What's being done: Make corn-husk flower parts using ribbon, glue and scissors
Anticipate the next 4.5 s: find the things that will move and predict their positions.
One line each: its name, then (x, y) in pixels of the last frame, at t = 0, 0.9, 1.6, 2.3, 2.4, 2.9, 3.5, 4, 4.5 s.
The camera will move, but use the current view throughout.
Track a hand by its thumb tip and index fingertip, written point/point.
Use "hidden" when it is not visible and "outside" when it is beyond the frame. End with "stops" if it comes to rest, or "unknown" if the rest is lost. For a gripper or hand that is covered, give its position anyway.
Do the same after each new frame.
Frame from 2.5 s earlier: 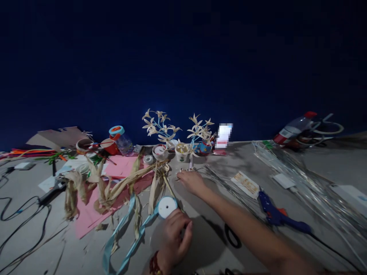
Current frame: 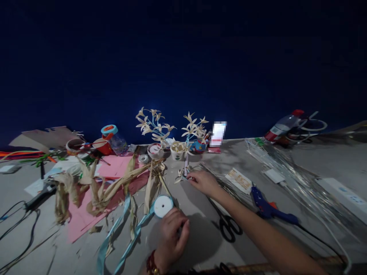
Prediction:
pale corn husk strip: hidden hidden hidden hidden hidden (157, 187) (167, 206) (174, 216) (172, 214)
left hand: (185, 220)/(189, 228) (183, 220)/(187, 227) (186, 221)/(189, 228) (201, 257)/(207, 262) (181, 220)/(184, 222) (147, 189)/(145, 193) (166, 217)/(162, 217) (177, 226)/(173, 228) (175, 226)/(171, 232)

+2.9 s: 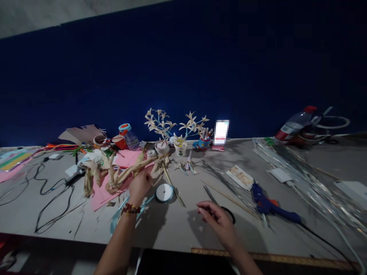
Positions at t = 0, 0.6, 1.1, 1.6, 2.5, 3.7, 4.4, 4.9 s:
pale corn husk strip: (159, 174) (164, 185) (169, 193) (168, 192) (130, 216) (197, 203) (191, 197) (202, 197)
thin wooden stick: (231, 199) (231, 199) (231, 199) (231, 199) (231, 199) (231, 199) (232, 197) (195, 205)
left hand: (151, 176)/(149, 178) (162, 192)/(160, 194) (170, 200)/(168, 203) (169, 200)/(166, 206) (123, 229)/(125, 231) (191, 207)/(191, 216) (190, 200)/(189, 209) (190, 207)/(191, 215)
right hand: (201, 208)/(197, 207) (171, 202)/(171, 199) (171, 202)/(175, 205) (171, 204)/(174, 206) (192, 189)/(192, 191) (198, 202)/(195, 206) (227, 197)/(224, 195) (197, 203)/(201, 217)

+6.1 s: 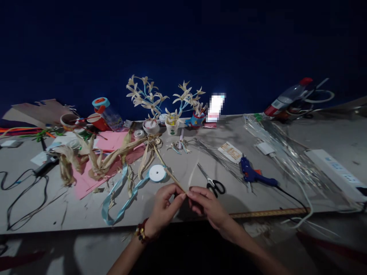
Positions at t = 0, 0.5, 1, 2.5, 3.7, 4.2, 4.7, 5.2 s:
pale corn husk strip: (191, 182) (195, 191) (196, 176) (194, 191) (198, 189) (199, 189) (193, 190) (198, 192)
thin wooden stick: (185, 192) (185, 193) (183, 193) (189, 195) (190, 196) (191, 197) (238, 167) (218, 178)
left hand: (184, 193)/(182, 202) (182, 194)/(180, 199) (182, 196)/(183, 199) (186, 200)/(187, 200) (190, 209)/(190, 202) (191, 205)/(192, 202) (188, 196)/(186, 200) (193, 193)/(192, 196)
right hand: (186, 191)/(191, 204) (187, 195)/(189, 209) (186, 196)/(193, 208) (193, 197)/(196, 214) (195, 200)/(200, 216) (197, 200)/(200, 216) (235, 170)/(231, 179) (202, 186)/(206, 190)

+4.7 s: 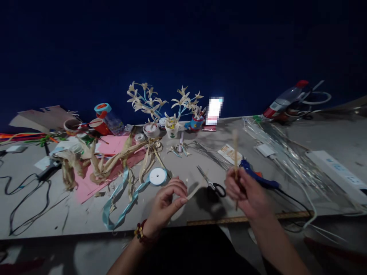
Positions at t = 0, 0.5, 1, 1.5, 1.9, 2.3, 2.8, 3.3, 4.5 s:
pale corn husk strip: (193, 193) (197, 195) (201, 193) (199, 187) (202, 190) (201, 185) (208, 189) (195, 195) (196, 196)
thin wooden stick: (236, 170) (216, 180) (214, 180) (224, 179) (214, 186) (229, 189) (195, 197) (192, 199) (193, 202)
left hand: (187, 200)/(186, 204) (193, 197)/(192, 200) (191, 195)/(192, 189) (191, 194)/(191, 198) (193, 196)/(193, 198) (187, 193)/(185, 196) (193, 197)/(190, 201) (191, 200)/(190, 204) (191, 212)/(191, 204)
right hand: (234, 173)/(230, 182) (201, 189)/(206, 193) (212, 178)/(214, 184) (211, 185)/(209, 183) (199, 192)/(202, 198) (222, 191)/(214, 194) (196, 200)/(195, 210) (194, 200)/(197, 217) (195, 203)/(203, 225)

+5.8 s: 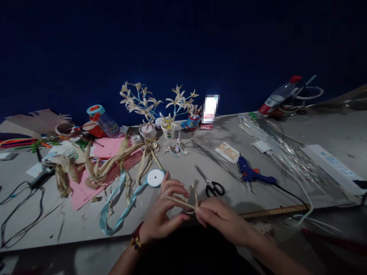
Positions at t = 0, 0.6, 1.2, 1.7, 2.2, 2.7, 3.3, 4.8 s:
pale corn husk strip: (196, 196) (177, 175) (177, 176) (190, 200) (187, 189) (183, 192) (180, 194) (174, 185)
thin wooden stick: (192, 207) (220, 167) (220, 173) stops
black-handled scissors: (209, 184) (209, 184) (209, 184) (209, 184) (209, 184) (209, 184) (209, 184) (196, 210)
left hand: (189, 215)/(190, 211) (173, 187)/(172, 191) (175, 179)/(175, 182) (172, 187)/(175, 179) (194, 196)/(196, 197) (176, 183)/(177, 190) (180, 194)/(178, 197) (173, 181)/(171, 185)
right hand: (195, 208)/(207, 228) (219, 169)/(216, 172) (193, 192)/(188, 193) (195, 188)/(189, 190) (195, 188)/(190, 176) (190, 203)/(193, 205) (194, 199)/(194, 201) (200, 223)/(197, 213)

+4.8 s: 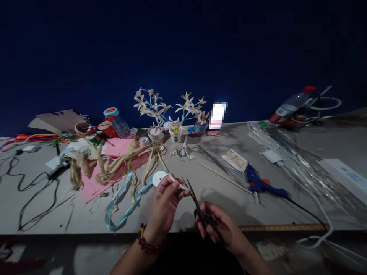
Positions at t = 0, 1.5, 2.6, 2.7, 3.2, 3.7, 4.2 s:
pale corn husk strip: (179, 185) (177, 185) (187, 196) (187, 197) (191, 202) (187, 190) (187, 188)
black-handled scissors: (200, 212) (200, 213) (213, 188) (211, 188) (210, 189) (199, 208) (196, 208)
left hand: (179, 181)/(177, 185) (183, 188)/(181, 190) (190, 196)/(186, 197) (190, 196)/(187, 197) (190, 209)/(192, 202) (188, 191)/(188, 194) (187, 189)/(186, 193)
right hand: (203, 225)/(201, 217) (200, 225)/(202, 220) (194, 195)/(202, 190) (194, 195)/(202, 190) (195, 203)/(204, 192) (197, 221)/(200, 217) (189, 220)/(197, 218)

